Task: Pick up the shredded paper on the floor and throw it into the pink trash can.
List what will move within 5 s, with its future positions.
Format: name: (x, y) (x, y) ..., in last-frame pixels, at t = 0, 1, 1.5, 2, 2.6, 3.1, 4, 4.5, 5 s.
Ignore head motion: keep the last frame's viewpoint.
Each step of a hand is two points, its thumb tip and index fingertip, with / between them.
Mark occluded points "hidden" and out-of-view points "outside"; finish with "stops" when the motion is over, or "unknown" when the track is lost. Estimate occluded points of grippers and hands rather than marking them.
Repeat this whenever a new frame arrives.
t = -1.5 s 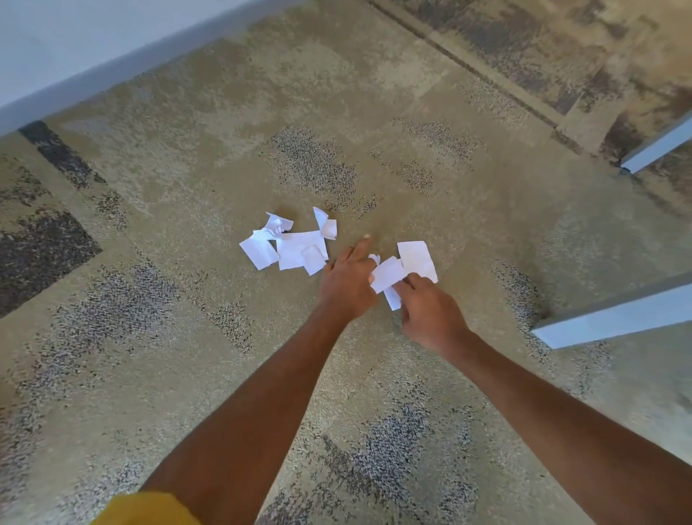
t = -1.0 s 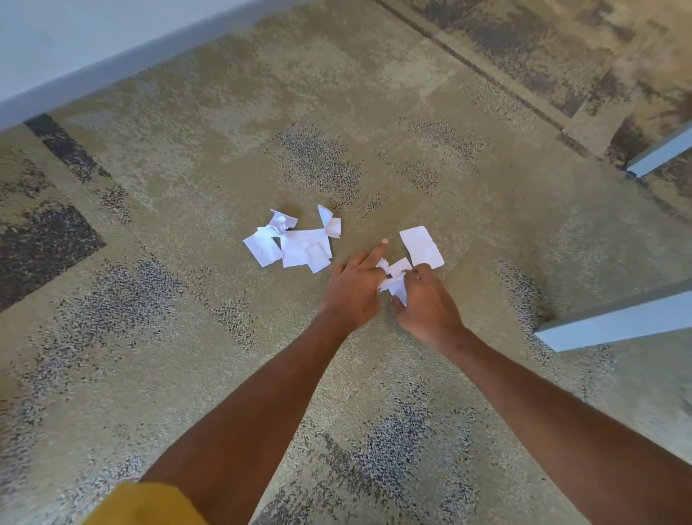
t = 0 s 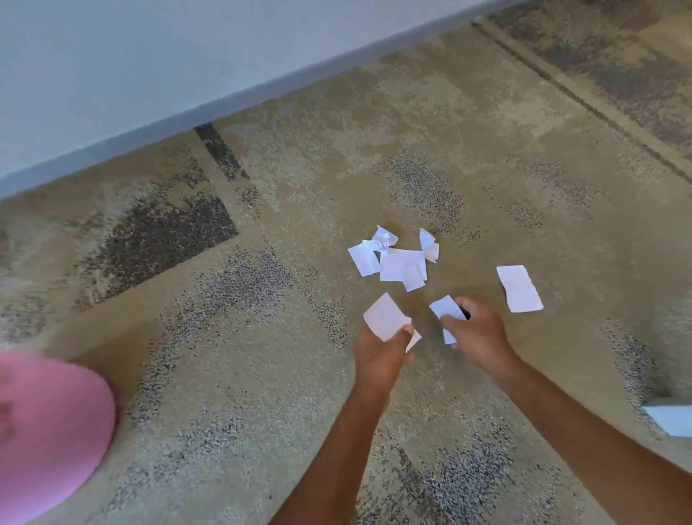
bunch of white paper scraps: (391, 320) outside outside outside hidden hidden hidden hidden hidden
rectangular white paper piece: (519, 289) (519, 289) (519, 289) (519, 289) (519, 289) (519, 289) (496, 277) (446, 289) (404, 287)
small white paper scraps: (364, 258) (364, 258) (364, 258) (364, 258) (364, 258) (364, 258) (373, 270) (385, 268) (386, 295)
left hand: (409, 329)/(397, 317) outside unknown
right hand: (446, 320)/(443, 316) outside outside outside (343, 266)/(337, 264) (504, 312)/(505, 302) (498, 300)/(506, 279) (453, 298)/(445, 297) (401, 291)/(406, 263)

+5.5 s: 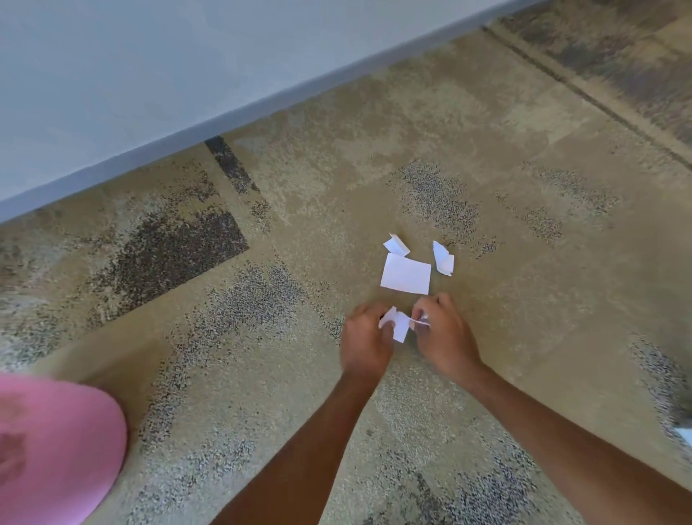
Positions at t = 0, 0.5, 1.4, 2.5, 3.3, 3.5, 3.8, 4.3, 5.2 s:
rectangular white paper piece: (419, 322) (336, 327) outside hidden hidden hidden hidden hidden hidden
small white paper scraps: (395, 323) (301, 349) outside hidden hidden hidden hidden hidden hidden
bunch of white paper scraps: (408, 272) (408, 272) (408, 272) (408, 272) (419, 268) (421, 267) (418, 273) (391, 286) (280, 304)
left hand: (387, 323)/(387, 316) (307, 352)/(308, 335) unknown
right hand: (418, 327)/(417, 323) (319, 338)/(313, 334) outside (441, 268)/(443, 258) (428, 298)/(433, 268) (429, 298)/(434, 267) (417, 291)/(424, 269) (388, 298)/(393, 258) (269, 294)/(273, 292)

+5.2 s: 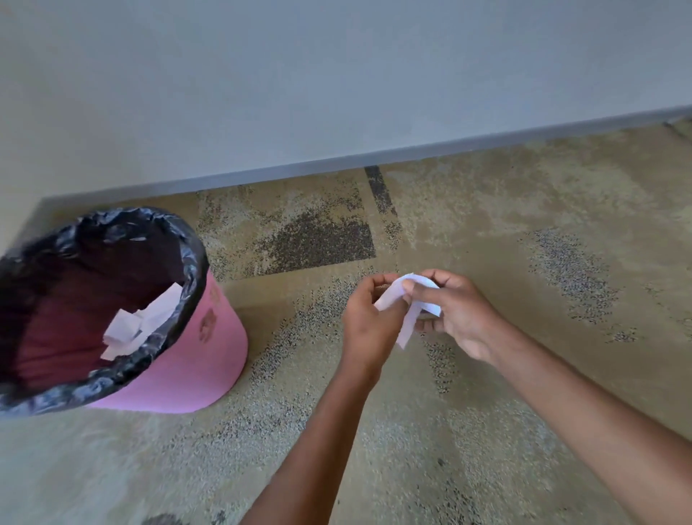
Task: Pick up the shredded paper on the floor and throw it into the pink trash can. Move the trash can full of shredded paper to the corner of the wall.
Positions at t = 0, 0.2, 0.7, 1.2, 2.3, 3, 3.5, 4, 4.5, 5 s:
bunch of white paper scraps: (411, 299) (355, 263) (159, 263) (112, 278) outside hidden hidden hidden hidden hidden
pink trash can with black liner: (124, 314) (124, 314) (124, 314) (124, 314) (124, 314) (128, 305) (31, 199) (2, 176) (10, 184) (10, 180)
left hand: (408, 294)/(399, 281) (356, 274)/(338, 245) (125, 276)/(139, 257) (64, 264)/(87, 269) outside outside outside outside outside outside
right hand: (405, 287)/(404, 289) (356, 243)/(355, 249) (146, 236)/(155, 246) (83, 249)/(111, 247) outside/(59, 138) (120, 295)/(155, 306) (34, 168)/(45, 170) (20, 152)/(28, 152) (24, 161)/(39, 166) (24, 157)/(37, 163)

